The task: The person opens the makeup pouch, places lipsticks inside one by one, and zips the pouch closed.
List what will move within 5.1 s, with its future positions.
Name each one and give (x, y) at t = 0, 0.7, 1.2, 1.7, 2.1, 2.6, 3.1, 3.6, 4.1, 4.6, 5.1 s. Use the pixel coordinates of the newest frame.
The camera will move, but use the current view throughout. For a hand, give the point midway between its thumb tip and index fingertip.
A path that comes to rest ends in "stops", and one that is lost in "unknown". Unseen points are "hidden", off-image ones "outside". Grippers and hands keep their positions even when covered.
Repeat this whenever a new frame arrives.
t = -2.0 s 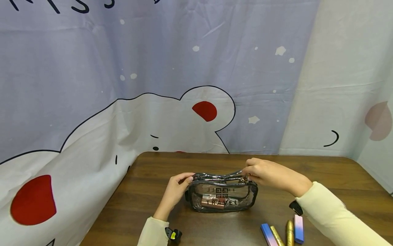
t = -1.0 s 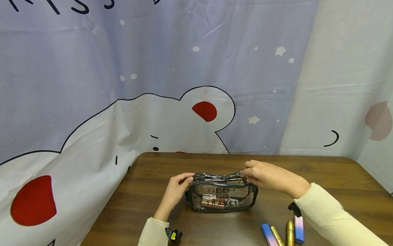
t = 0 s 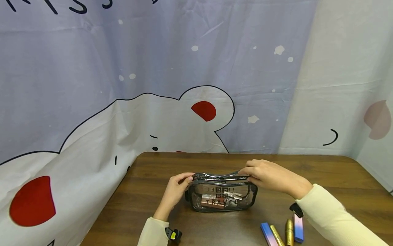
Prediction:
right hand: (242, 175) (244, 173) (246, 172) (254, 174) (263, 178) (274, 185) (282, 193) (287, 198) (292, 210) (297, 222) (293, 226)

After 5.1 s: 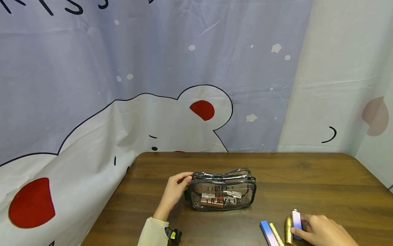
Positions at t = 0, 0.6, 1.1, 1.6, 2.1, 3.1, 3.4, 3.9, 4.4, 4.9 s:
blue-pink gradient lipstick: (297, 224) (299, 222) (302, 223) (302, 223) (303, 218) (303, 209) (300, 201) (291, 185) (278, 177) (269, 174)
right hand: (292, 223) (297, 229) (299, 229) (303, 230) unknown

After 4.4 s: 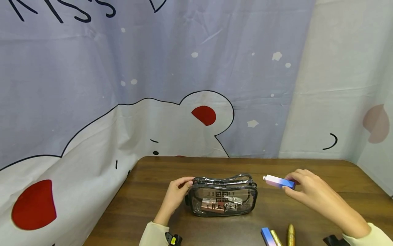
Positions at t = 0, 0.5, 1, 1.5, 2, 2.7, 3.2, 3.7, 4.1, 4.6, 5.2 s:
blue-pink gradient lipstick: (279, 182) (270, 179) (264, 180) (260, 179) (256, 178) (247, 177) (243, 180) (245, 199) stops
right hand: (282, 185) (273, 180) (266, 178) (260, 177) (257, 175) (247, 173) (242, 174) (241, 175) (244, 174) (248, 175) (258, 179)

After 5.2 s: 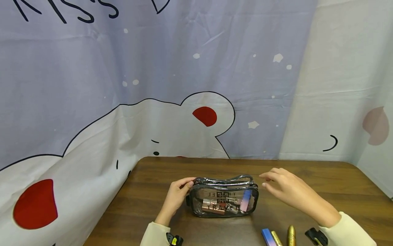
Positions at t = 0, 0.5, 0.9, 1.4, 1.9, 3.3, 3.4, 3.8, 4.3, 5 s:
gold bullet-shaped lipstick: (292, 236) (292, 236) (292, 236) (292, 236) (292, 237) (291, 239) (291, 239) (292, 235) (292, 222) (286, 202)
right hand: (259, 180) (269, 187) (276, 198) (287, 213) (288, 228) unknown

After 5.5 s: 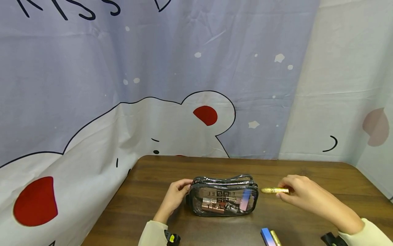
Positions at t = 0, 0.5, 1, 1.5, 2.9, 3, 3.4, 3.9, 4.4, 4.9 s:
gold bullet-shaped lipstick: (275, 191) (268, 184) (259, 179) (251, 176) (239, 178) (239, 179) (232, 200) stops
right hand: (276, 192) (269, 185) (260, 179) (251, 173) (235, 177) (235, 177) (235, 177) (237, 177) (238, 178) (247, 182)

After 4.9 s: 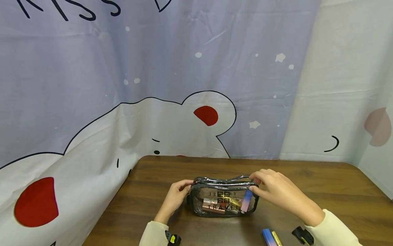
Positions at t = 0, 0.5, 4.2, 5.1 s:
slim gold lipstick tube: (277, 239) (277, 239) (283, 233) (278, 211)
right hand: (248, 183) (261, 198) (286, 237) (281, 216)

